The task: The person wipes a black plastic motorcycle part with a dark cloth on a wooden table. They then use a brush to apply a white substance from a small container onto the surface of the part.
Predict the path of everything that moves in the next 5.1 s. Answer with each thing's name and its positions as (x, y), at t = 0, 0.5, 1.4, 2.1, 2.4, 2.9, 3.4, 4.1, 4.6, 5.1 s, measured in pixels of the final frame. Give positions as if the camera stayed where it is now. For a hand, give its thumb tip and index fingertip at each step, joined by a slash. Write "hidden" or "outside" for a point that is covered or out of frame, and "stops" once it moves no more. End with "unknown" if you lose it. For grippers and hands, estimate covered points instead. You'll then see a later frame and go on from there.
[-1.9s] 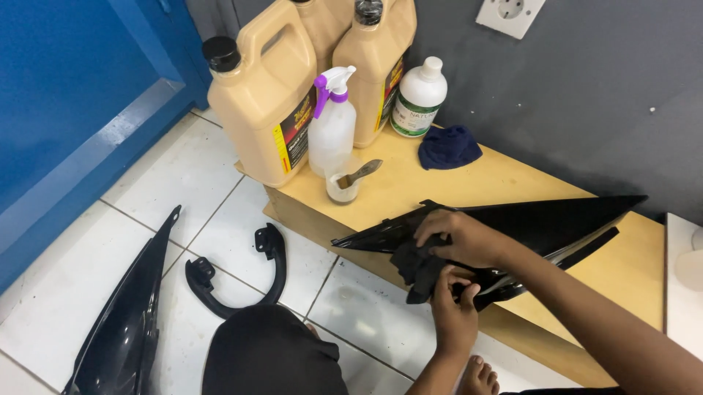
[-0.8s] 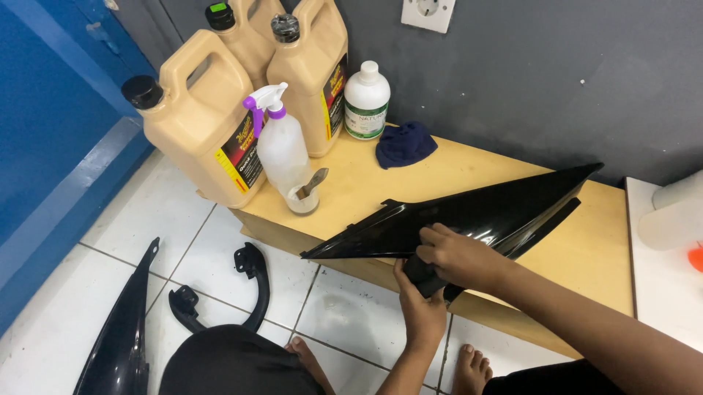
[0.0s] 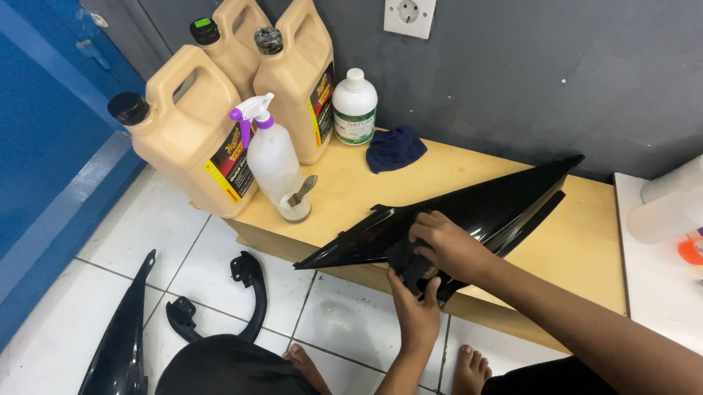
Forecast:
glossy black motorcycle side panel: (461, 215) (444, 234) (452, 230) (452, 233) (451, 233) (454, 242) (449, 246) (505, 201) (488, 209) (477, 215)
black cloth: (411, 263) hidden hidden hidden (572, 221) (582, 225) (615, 252) (661, 283) (635, 274) (617, 268)
left hand: (435, 276)/(402, 258) (435, 278)/(399, 259) (431, 278)/(394, 259) (433, 280)/(404, 267) (416, 262)/(406, 262) (413, 265)/(388, 252) (412, 268)/(387, 242) (453, 196)/(437, 161) (427, 199)/(414, 179) (419, 207)/(417, 202)
right hand: (417, 250)/(415, 244) (472, 217)/(454, 220) (489, 196)/(476, 194) (496, 204)/(502, 189) (540, 180)/(565, 175) (563, 183)/(579, 204) (590, 207)/(623, 217) (649, 241)/(657, 234) (618, 233)/(634, 233) (606, 229)/(623, 228)

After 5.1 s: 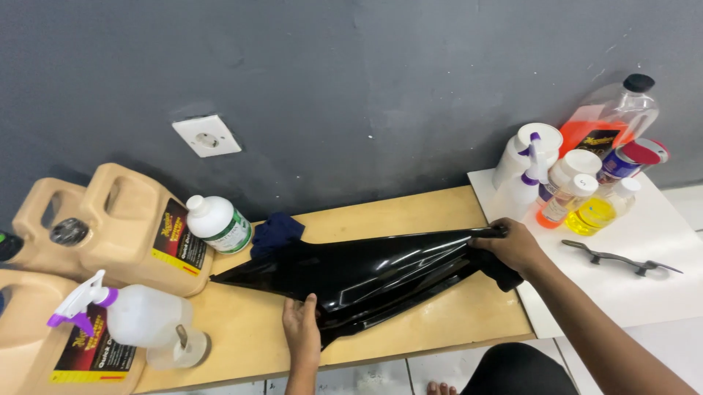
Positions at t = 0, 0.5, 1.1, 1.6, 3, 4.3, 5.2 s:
glossy black motorcycle side panel: (362, 280) (367, 280) (367, 266) stops
black cloth: (498, 269) (508, 264) (539, 242) (524, 242) hidden (521, 255) (521, 255)
small clear plastic cup: (188, 348) hidden hidden hidden (210, 327) (358, 291) (378, 307)
small wooden-handled brush: (182, 337) hidden hidden hidden (212, 318) (366, 286) (379, 298)
left hand: (310, 295)/(311, 289) (307, 293)/(312, 310) (353, 285)/(342, 272) (473, 290)/(488, 285) (220, 327)/(190, 332) (374, 323)/(351, 283) (387, 335)/(370, 289)
right hand: (472, 241)/(489, 229) (472, 239)/(486, 228) (527, 228)/(541, 232) (521, 262)/(533, 240) (203, 314)/(205, 301) (366, 286)/(364, 287) (369, 303)/(371, 305)

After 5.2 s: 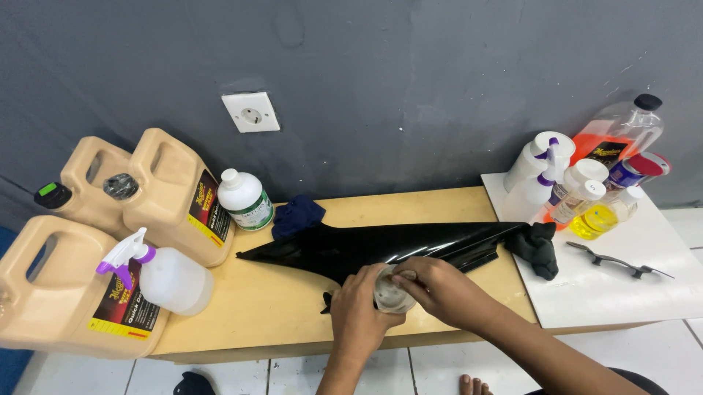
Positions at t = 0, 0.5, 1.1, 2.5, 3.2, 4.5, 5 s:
small wooden-handled brush: (404, 276) (409, 292) (405, 288) (397, 292) (409, 283) stops
right hand: (394, 281)/(393, 284) (404, 289)/(414, 305) (418, 294)/(403, 293) (413, 305)/(396, 298) (417, 267)/(407, 280) (415, 274)/(401, 281) (420, 297)/(402, 283)

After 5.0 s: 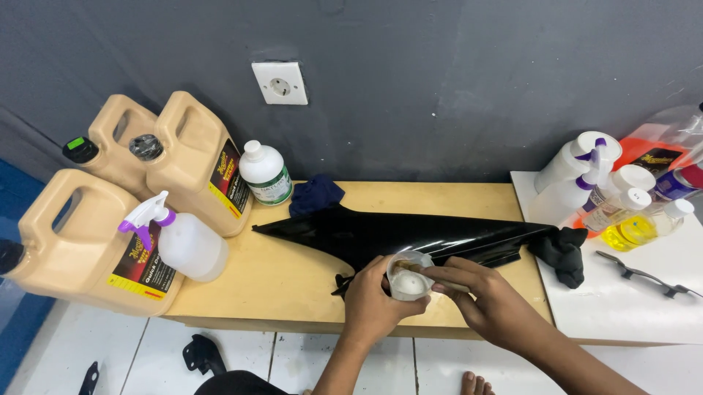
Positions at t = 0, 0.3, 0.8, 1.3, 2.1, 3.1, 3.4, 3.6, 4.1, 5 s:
small clear plastic cup: (410, 276) (410, 276) (407, 274) (407, 272) (389, 265) (398, 270) stops
small wooden-handled brush: (428, 273) (426, 275) (428, 278) (430, 273) (527, 219) (529, 223) (531, 222) (545, 223) stops
left hand: (430, 302)/(412, 262) (427, 300)/(412, 263) (425, 298)/(410, 260) (423, 296)/(409, 258) (409, 286)/(390, 251) (416, 293)/(404, 256) stops
right hand: (440, 288)/(423, 272) (438, 269)/(421, 276) (441, 293)/(425, 280) (445, 276)/(431, 275) (534, 210)/(520, 220) (535, 217)/(521, 225) (546, 207)/(542, 225) (561, 208)/(553, 220) (556, 206)/(546, 218) (563, 206)/(551, 216)

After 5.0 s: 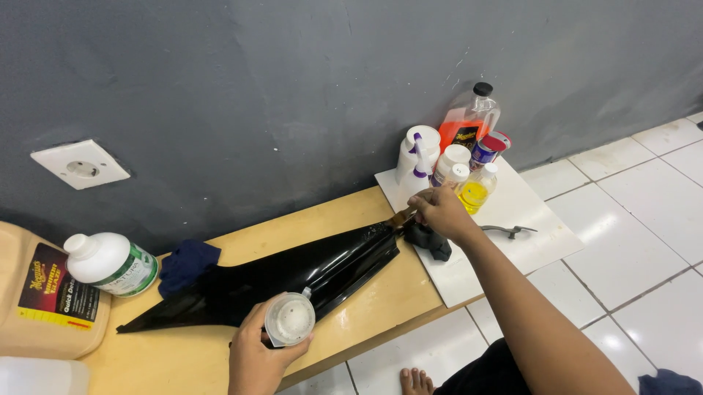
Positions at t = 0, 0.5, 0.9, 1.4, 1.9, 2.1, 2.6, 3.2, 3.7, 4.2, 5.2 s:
small wooden-handled brush: (405, 215) (409, 213) (383, 229) (393, 225) (384, 232) (392, 226) (368, 239) (384, 221) (362, 228) (378, 220) (352, 233)
right hand: (411, 199)/(407, 211) (413, 201)/(409, 210) (386, 213)/(389, 228) (396, 213)/(393, 227) (388, 216)/(392, 232) (395, 210)/(393, 220) (369, 225)/(369, 238) (387, 206)/(385, 218) (367, 211)/(364, 222) (373, 213)/(374, 223) (349, 226)/(352, 236)

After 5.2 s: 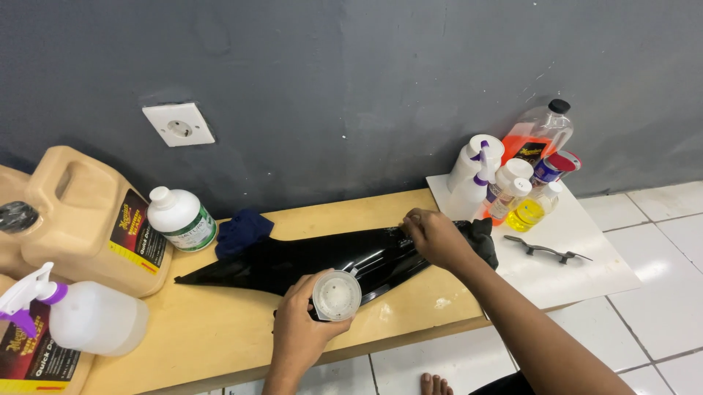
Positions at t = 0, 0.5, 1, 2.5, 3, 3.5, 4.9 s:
small wooden-handled brush: (405, 227) (401, 230) (389, 234) (406, 236) (388, 254) (397, 248) (407, 254)
right hand: (404, 220)/(404, 230) (407, 212)/(414, 236) (391, 223)/(388, 242) (404, 225)/(408, 240) (389, 235)/(388, 257) (393, 244)/(411, 257) (409, 238)/(410, 256)

